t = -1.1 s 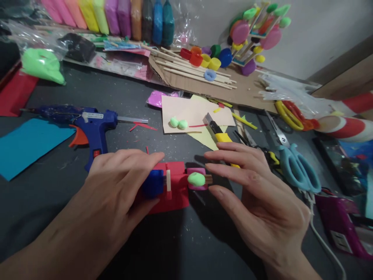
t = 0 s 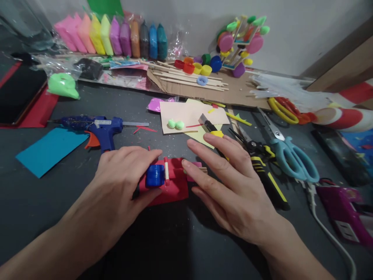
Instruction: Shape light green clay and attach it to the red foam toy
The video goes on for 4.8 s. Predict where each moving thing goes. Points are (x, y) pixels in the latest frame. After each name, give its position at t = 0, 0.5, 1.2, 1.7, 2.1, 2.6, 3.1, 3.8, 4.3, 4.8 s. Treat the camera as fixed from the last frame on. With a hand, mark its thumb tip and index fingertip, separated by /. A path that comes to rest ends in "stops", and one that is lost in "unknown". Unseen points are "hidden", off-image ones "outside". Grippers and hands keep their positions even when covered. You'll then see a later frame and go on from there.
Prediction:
red foam toy with blue and pink wheels: (174, 172) (173, 172) (173, 173) (173, 172) (173, 172) (174, 173) (174, 172) (173, 173) (174, 173) (185, 185)
light green clay piece: (190, 170) (191, 170) (189, 171) (189, 170) (190, 170) (190, 170) (189, 171) (191, 170) (192, 171) (188, 190)
left hand: (163, 182)/(162, 156) (160, 182)/(162, 155) (161, 183)/(162, 156) (161, 183)/(162, 155) (161, 182)/(162, 155) (160, 183)/(162, 156) (161, 182)/(163, 156) (161, 182)/(162, 155) (157, 177)/(162, 164) (153, 208)/(167, 187)
right hand: (195, 184)/(184, 166) (197, 177)/(192, 164) (197, 174)/(189, 167) (201, 176)/(191, 168) (201, 178)/(192, 172) (204, 179)/(195, 173) (197, 176)/(191, 168) (203, 175)/(198, 168) (191, 182)/(191, 164) (201, 193)/(202, 173)

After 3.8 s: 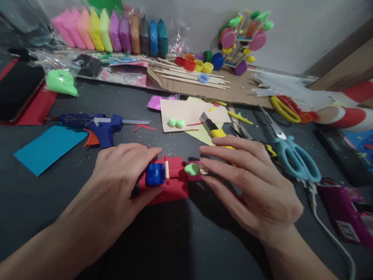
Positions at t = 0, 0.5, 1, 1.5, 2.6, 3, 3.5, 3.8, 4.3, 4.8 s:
red foam toy with blue and pink wheels: (174, 172) (174, 172) (186, 184) (183, 198) (182, 196) (180, 197) (182, 197) (184, 198) (183, 200) (184, 201)
light green clay piece: (192, 169) (192, 169) (189, 189) (176, 207) (177, 207) (174, 209) (176, 209) (180, 210) (178, 214) (177, 216)
left hand: (161, 180)/(162, 154) (157, 176)/(162, 162) (153, 207)/(168, 186) (166, 204)/(178, 199) (178, 211)/(179, 193) (171, 203)/(176, 200) (175, 217)/(178, 192) (163, 206)/(174, 198) (167, 215)/(182, 200) (168, 218)/(178, 201)
right hand: (204, 174)/(199, 167) (191, 181)/(191, 163) (202, 192)/(203, 172) (196, 200)/(201, 210) (198, 203)/(200, 203) (197, 205)/(194, 200) (194, 215)/(195, 192) (195, 219)/(196, 188) (191, 220)/(192, 189) (190, 225)/(191, 195)

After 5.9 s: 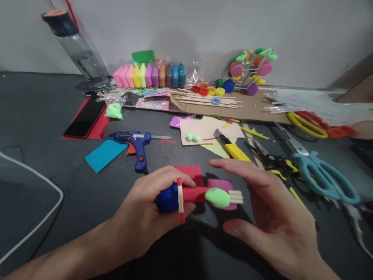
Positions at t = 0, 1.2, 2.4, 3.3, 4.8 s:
red foam toy with blue and pink wheels: (195, 195) (200, 201) (197, 200) (196, 196) (188, 187)
light green clay piece: (217, 198) (223, 212) (224, 203) (219, 199) (201, 187)
left hand: (190, 203)/(194, 190) (190, 203)/(200, 197) (192, 205)/(196, 200) (188, 199)/(190, 200) (184, 189)/(197, 190)
right hand: (218, 217)/(222, 170) (219, 206)/(215, 204) (215, 209)/(216, 194) (220, 202)/(210, 192) (201, 194)/(201, 183)

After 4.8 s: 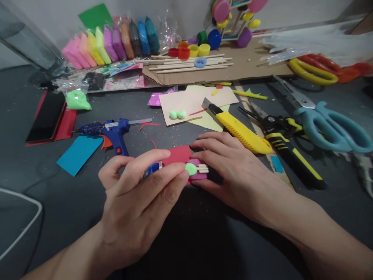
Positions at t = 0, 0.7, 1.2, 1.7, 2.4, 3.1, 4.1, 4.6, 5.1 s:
left hand: (170, 175)/(184, 173) (181, 184)/(194, 173) (181, 185)/(194, 175) (162, 178)/(173, 164) (172, 178)/(180, 170) (173, 177)/(179, 169) (180, 184)/(192, 175) (174, 175)/(182, 169) (178, 178)/(183, 167)
right hand: (194, 175)/(192, 164) (192, 176)/(192, 166) (191, 176)/(191, 165) (196, 175)/(193, 165) (186, 175)/(185, 169) (186, 177)/(186, 160) (192, 175)/(192, 166) (191, 174)/(191, 167) (190, 177)/(189, 169)

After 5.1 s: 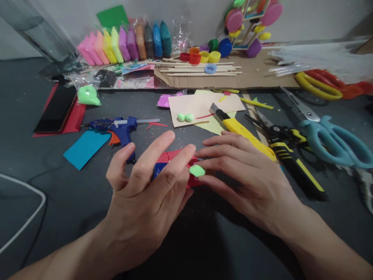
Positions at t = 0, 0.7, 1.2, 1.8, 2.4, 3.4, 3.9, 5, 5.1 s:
left hand: (186, 179)/(191, 169) (187, 184)/(192, 165) (188, 186)/(190, 168) (188, 186)/(190, 177) (186, 184)/(186, 181) (186, 179)/(185, 165) (184, 179)/(187, 166) (186, 170)/(190, 171) (186, 169)/(190, 171)
right hand: (197, 179)/(196, 171) (196, 177)/(195, 170) (196, 178)/(194, 172) (196, 179)/(195, 172) (194, 182)/(196, 172) (191, 177)/(188, 166) (217, 161)/(216, 170) (202, 173)/(203, 175) (202, 173)/(202, 175)

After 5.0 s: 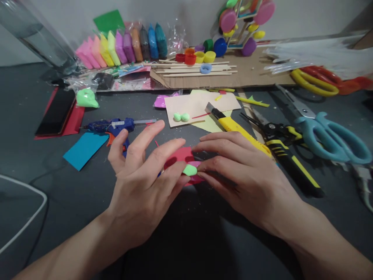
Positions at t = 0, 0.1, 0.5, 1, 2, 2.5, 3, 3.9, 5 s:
red foam toy with blue and pink wheels: (180, 172) (179, 172) (179, 172) (178, 172) (178, 172) (178, 172) (174, 173) (175, 172) (176, 162)
light green clay piece: (190, 170) (190, 170) (189, 170) (190, 170) (190, 170) (190, 170) (188, 170) (190, 170) (188, 155)
left hand: (181, 168)/(184, 170) (181, 167)/(185, 170) (185, 167)/(188, 169) (187, 168)/(187, 168) (186, 167)/(185, 168) (187, 172)/(184, 169) (176, 174)/(170, 158) (161, 178)/(164, 159) (169, 172)/(164, 158)
right hand: (196, 171)/(197, 173) (196, 171)/(196, 173) (196, 172)/(195, 173) (199, 172)/(193, 171) (204, 173)/(194, 171) (209, 173)/(202, 171) (188, 180)/(183, 163) (196, 181)/(196, 162) (211, 146)/(204, 130)

